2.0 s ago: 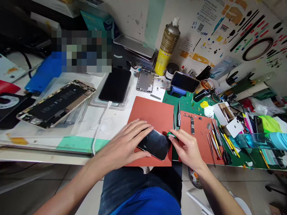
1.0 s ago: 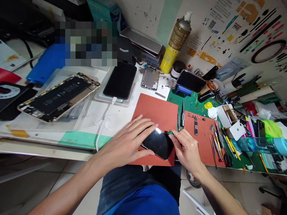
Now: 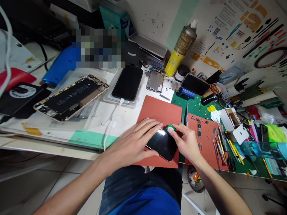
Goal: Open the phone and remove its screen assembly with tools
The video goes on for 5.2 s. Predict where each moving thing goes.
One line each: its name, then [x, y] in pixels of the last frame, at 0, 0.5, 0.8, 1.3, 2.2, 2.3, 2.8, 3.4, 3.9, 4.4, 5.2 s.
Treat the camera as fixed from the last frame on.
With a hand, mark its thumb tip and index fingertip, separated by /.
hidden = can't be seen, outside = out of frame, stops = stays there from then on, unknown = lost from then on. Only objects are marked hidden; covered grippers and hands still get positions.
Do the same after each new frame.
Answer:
black smartphone with silver frame: [159, 142] [155, 141] [154, 140] [155, 141] [155, 141] [156, 141] [157, 140] [159, 142] [163, 145] stops
green-handled metal pry blade: [170, 128] [165, 129] [163, 127] [163, 125] [167, 130] [171, 133] [176, 132] [178, 133] [188, 142] [196, 156] [189, 161]
left hand: [158, 152]/[164, 125] [152, 149]/[152, 122] [152, 149]/[151, 121] [150, 148]/[149, 121] [150, 147]/[150, 120] [150, 147]/[149, 120] [151, 148]/[150, 120] [157, 153]/[169, 137] [159, 150]/[174, 144] [160, 149]/[170, 145] [161, 150]/[172, 147]
right hand: [169, 128]/[166, 129] [168, 131]/[163, 129] [165, 129]/[160, 126] [163, 125]/[161, 125] [169, 132]/[165, 129] [173, 135]/[170, 133] [176, 132]/[174, 136] [177, 132]/[173, 136] [189, 140]/[180, 145] [198, 160]/[193, 154] [191, 161]/[183, 164]

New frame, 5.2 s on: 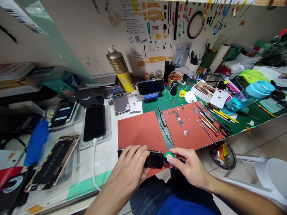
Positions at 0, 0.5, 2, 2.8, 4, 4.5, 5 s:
black smartphone with silver frame: [143, 158] [141, 157] [123, 160] [126, 154] [112, 162] [110, 161] [107, 160]
green-handled metal pry blade: [169, 157] [170, 159] [131, 163] [131, 155] [148, 145] [124, 157] [122, 155]
left hand: [145, 161]/[151, 153] [146, 161]/[150, 154] [131, 152]/[121, 145] [133, 147]/[126, 140] [120, 156]/[109, 153] [97, 159]/[94, 159] [95, 156]/[92, 155]
right hand: [168, 157]/[166, 162] [170, 158]/[167, 161] [145, 171]/[134, 162] [144, 162]/[133, 154] [147, 148]/[144, 143] [129, 158]/[117, 154] [127, 155]/[114, 152]

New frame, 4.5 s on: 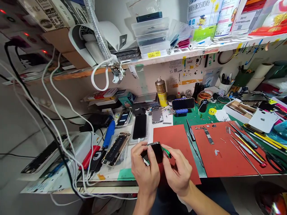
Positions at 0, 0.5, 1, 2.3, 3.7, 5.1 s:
black smartphone with silver frame: [156, 153] [154, 152] [151, 155] [154, 157] [159, 154] [163, 156]
green-handled metal pry blade: [166, 152] [164, 151] [161, 146] [164, 145] [167, 156] [172, 166]
left hand: [149, 149]/[148, 148] [147, 147]/[146, 145] [143, 151]/[144, 148] [147, 154]/[150, 149] [152, 146]/[156, 146] [155, 158]/[154, 158]
right hand: [168, 155]/[164, 148] [166, 153]/[161, 146] [162, 150]/[156, 146] [161, 146]/[160, 151] [169, 159]/[164, 151] [176, 168]/[171, 162]

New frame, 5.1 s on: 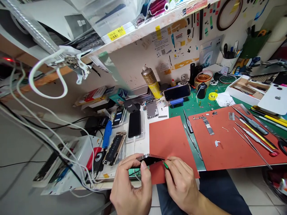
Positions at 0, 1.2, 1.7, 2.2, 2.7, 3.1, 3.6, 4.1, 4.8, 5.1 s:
black smartphone with silver frame: [151, 160] [145, 159] [159, 164] [165, 160] [166, 160] [167, 159] [165, 160] [164, 160] stops
green-handled metal pry blade: [165, 165] [158, 143] [159, 147] [185, 138] [193, 152] [192, 147] [184, 142] [182, 142] [186, 147] [185, 147]
left hand: [141, 164]/[139, 164] [126, 152]/[135, 154] [152, 177]/[148, 162] [160, 174]/[157, 155] [159, 172]/[159, 156] [158, 170]/[157, 156] [155, 169]/[156, 156] stops
right hand: [171, 167]/[164, 161] [156, 163]/[148, 141] [176, 166]/[153, 152] [184, 147]/[179, 134] [190, 160]/[190, 145] [193, 150]/[191, 140] [182, 141]/[181, 138] [180, 142]/[176, 138] [184, 147]/[181, 142] [184, 148]/[179, 143]

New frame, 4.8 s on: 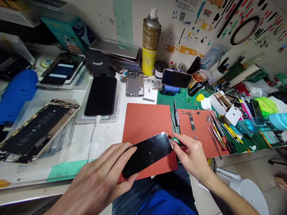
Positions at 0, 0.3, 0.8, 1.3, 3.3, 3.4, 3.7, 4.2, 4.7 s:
black smartphone with silver frame: [147, 154] [146, 155] [147, 155] [147, 154] [147, 153] [148, 152] [150, 151] [152, 151] [153, 151]
green-handled metal pry blade: [175, 141] [174, 141] [176, 142] [181, 144] [200, 144] stops
left hand: [133, 166]/[137, 149] [132, 167]/[137, 150] [131, 166]/[136, 148] [132, 168]/[137, 150] [114, 137]/[124, 134] [115, 139]/[124, 135] [117, 140]/[125, 135] [118, 135]/[124, 134] [117, 133]/[125, 133]
right hand: [174, 141]/[168, 135] [173, 142]/[167, 136] [172, 140]/[170, 138] [182, 144]/[178, 138] [166, 157]/[173, 145] [167, 156]/[173, 144] [170, 154]/[174, 143] [200, 164]/[200, 159] [202, 167]/[203, 159]

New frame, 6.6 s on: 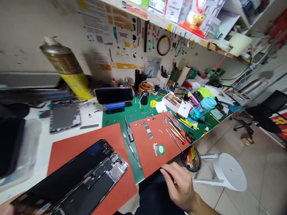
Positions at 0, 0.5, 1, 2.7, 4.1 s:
black smartphone with silver frame: hidden hidden [89, 193] [82, 197] [98, 179]
right hand: [165, 171]/[160, 170] [169, 163]/[165, 162] [165, 172]/[160, 169] [106, 207]/[112, 197] [113, 162]/[114, 165]

